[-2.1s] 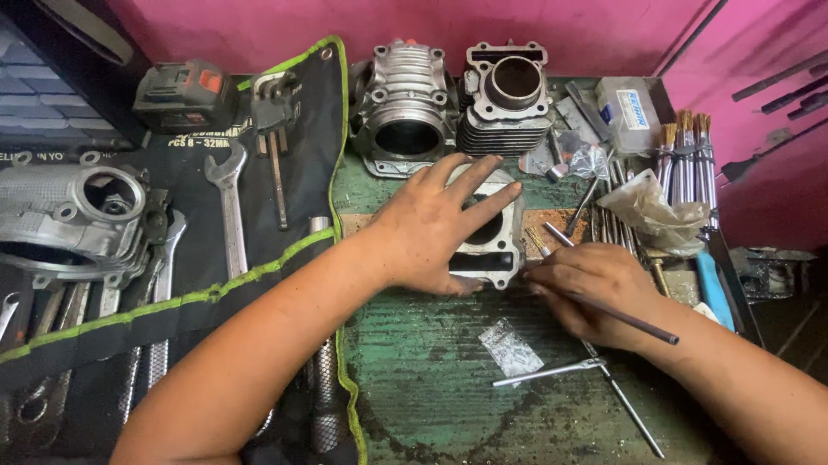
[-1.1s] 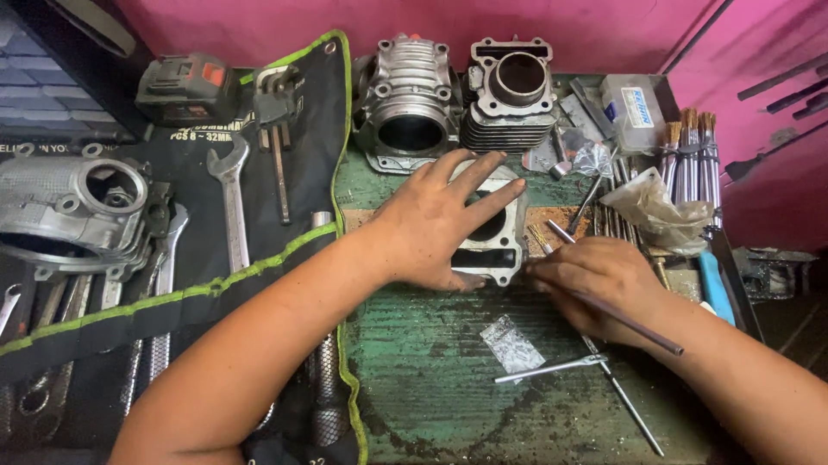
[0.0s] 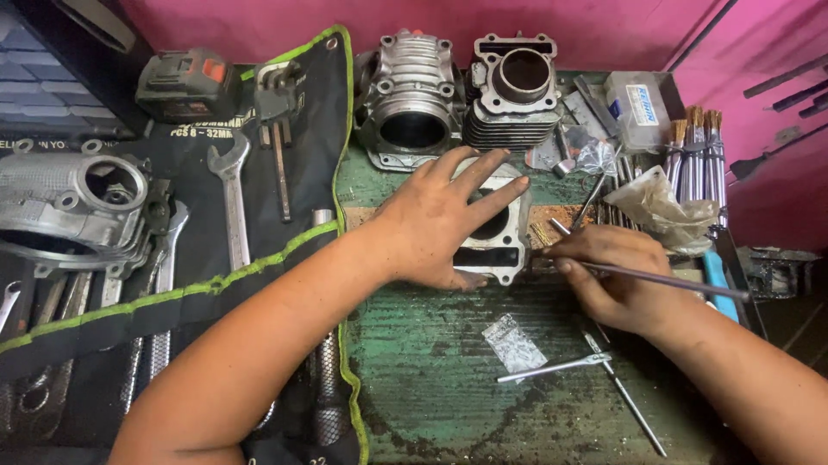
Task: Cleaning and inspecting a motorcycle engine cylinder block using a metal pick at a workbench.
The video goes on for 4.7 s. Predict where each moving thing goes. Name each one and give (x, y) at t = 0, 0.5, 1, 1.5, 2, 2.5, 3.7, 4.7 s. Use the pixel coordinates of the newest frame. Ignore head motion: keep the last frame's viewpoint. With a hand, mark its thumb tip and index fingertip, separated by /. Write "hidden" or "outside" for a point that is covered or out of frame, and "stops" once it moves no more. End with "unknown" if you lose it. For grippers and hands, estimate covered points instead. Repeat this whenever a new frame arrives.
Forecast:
long thin metal-handled cleaning brush: (637, 274) (625, 269) (623, 274) (619, 276) (621, 288) (623, 266) (624, 268) (624, 276)
right hand: (554, 266)/(550, 257) (550, 268)/(545, 263) (550, 276)/(540, 272) (549, 281)/(543, 280) (546, 286)/(536, 280) (551, 267)/(540, 260) (554, 275)/(543, 270) (550, 270)/(540, 259)

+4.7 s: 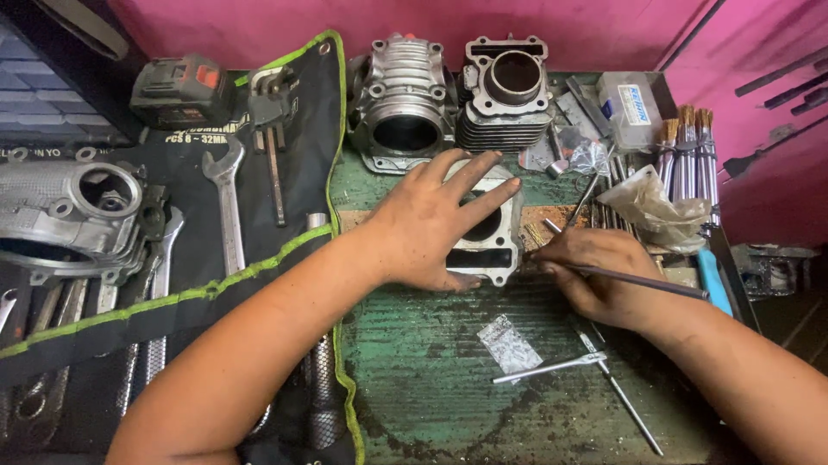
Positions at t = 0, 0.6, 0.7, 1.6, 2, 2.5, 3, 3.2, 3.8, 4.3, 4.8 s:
right hand: (543, 271)/(533, 260) (540, 258)/(534, 250) (539, 263)/(533, 252) (537, 258)/(532, 247) (537, 260)/(533, 251) (540, 245)/(540, 229) (548, 267)/(542, 247) (542, 256)/(533, 243) (536, 253)/(536, 242) (536, 262)/(534, 254) (531, 266)/(530, 256)

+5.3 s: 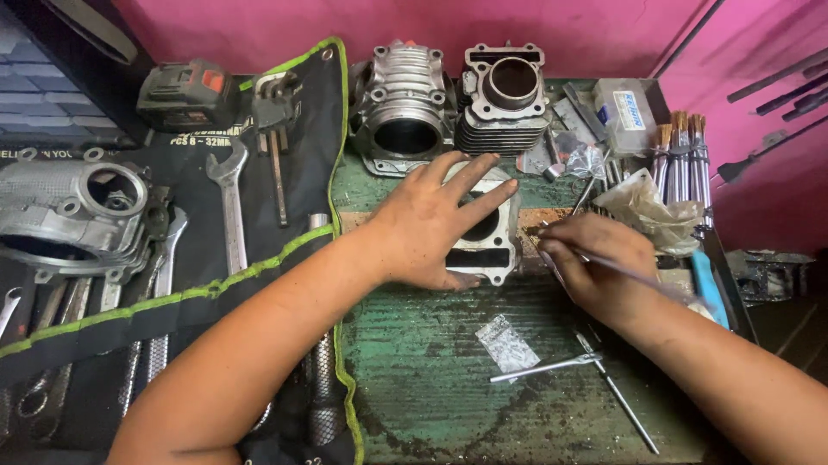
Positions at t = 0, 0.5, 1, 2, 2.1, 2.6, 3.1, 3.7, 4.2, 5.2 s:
long thin metal-handled cleaning brush: (616, 266) (628, 257) (623, 272) (610, 280) (616, 271) (597, 295) (598, 291) (599, 287) (599, 279) (615, 285)
right hand: (540, 250)/(543, 238) (548, 245)/(545, 244) (547, 253)/(543, 244) (532, 265)/(530, 260) (535, 257)/(531, 252) (527, 281)/(526, 276) (521, 285)/(532, 281) (527, 281)/(528, 278) (520, 271)/(526, 275) (523, 270)/(520, 261)

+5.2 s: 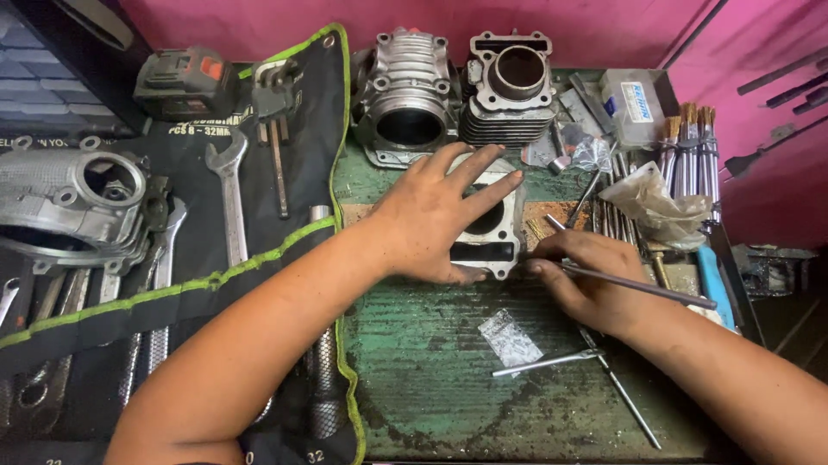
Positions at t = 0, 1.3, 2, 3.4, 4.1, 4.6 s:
long thin metal-handled cleaning brush: (621, 280) (611, 295) (590, 327) (620, 280) (601, 277) (600, 298)
left hand: (473, 279)/(514, 175) (472, 276)/(514, 177) (473, 276)/(515, 177) (462, 280)/(507, 162) (483, 224)/(478, 186) (499, 233)/(503, 190)
right hand: (527, 265)/(524, 256) (528, 285)/(526, 271) (520, 302)/(516, 284) (545, 246)/(546, 228) (556, 244)/(559, 228) (555, 249)/(546, 245)

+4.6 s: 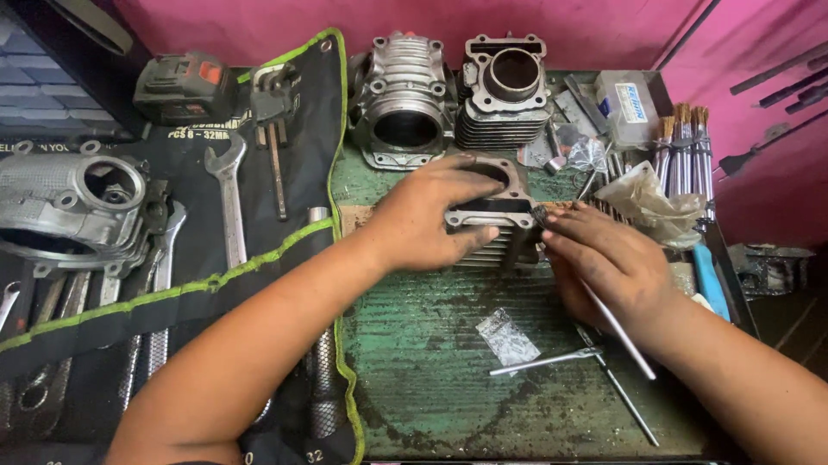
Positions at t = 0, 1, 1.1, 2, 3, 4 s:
long thin metal-handled cleaning brush: (594, 294) (591, 303) (605, 309) (619, 322) (643, 293) (648, 279)
left hand: (494, 232)/(497, 189) (489, 228)/(498, 185) (492, 235)/(501, 190) (486, 257)/(502, 210) (482, 263)/(500, 217) (480, 264)/(500, 217)
right hand: (550, 247)/(541, 243) (553, 266)/(542, 249) (556, 271)/(549, 257) (555, 280)/(551, 267) (561, 262)/(553, 263) (565, 251)/(554, 251)

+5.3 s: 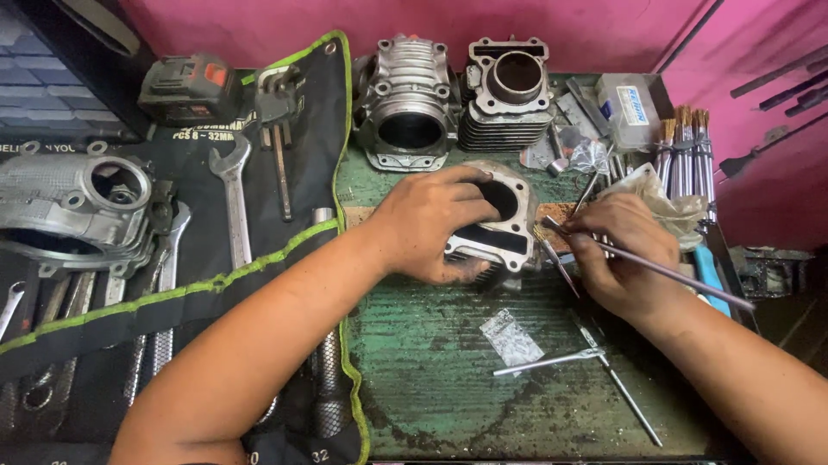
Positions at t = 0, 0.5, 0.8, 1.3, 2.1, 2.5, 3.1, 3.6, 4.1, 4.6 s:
long thin metal-handled cleaning brush: (644, 264) (655, 266) (644, 271) (648, 266) (635, 261) (631, 272) (623, 265) (614, 290) (626, 269) (619, 291)
left hand: (482, 266)/(486, 223) (478, 267)/(485, 221) (480, 266)/(486, 218) (489, 269)/(484, 220) (487, 266)/(483, 219) (481, 263)/(495, 207) (475, 268)/(477, 224) (473, 267)/(479, 231) (471, 265)/(478, 232) (466, 272)/(478, 235)
right hand: (570, 236)/(568, 230) (571, 244)/(564, 246) (570, 249)/(561, 244) (571, 240)/(565, 244) (559, 240)/(560, 248) (549, 247)/(550, 251) (545, 244)/(541, 238) (532, 271)/(527, 268) (551, 251)/(548, 245) (539, 277)/(530, 270)

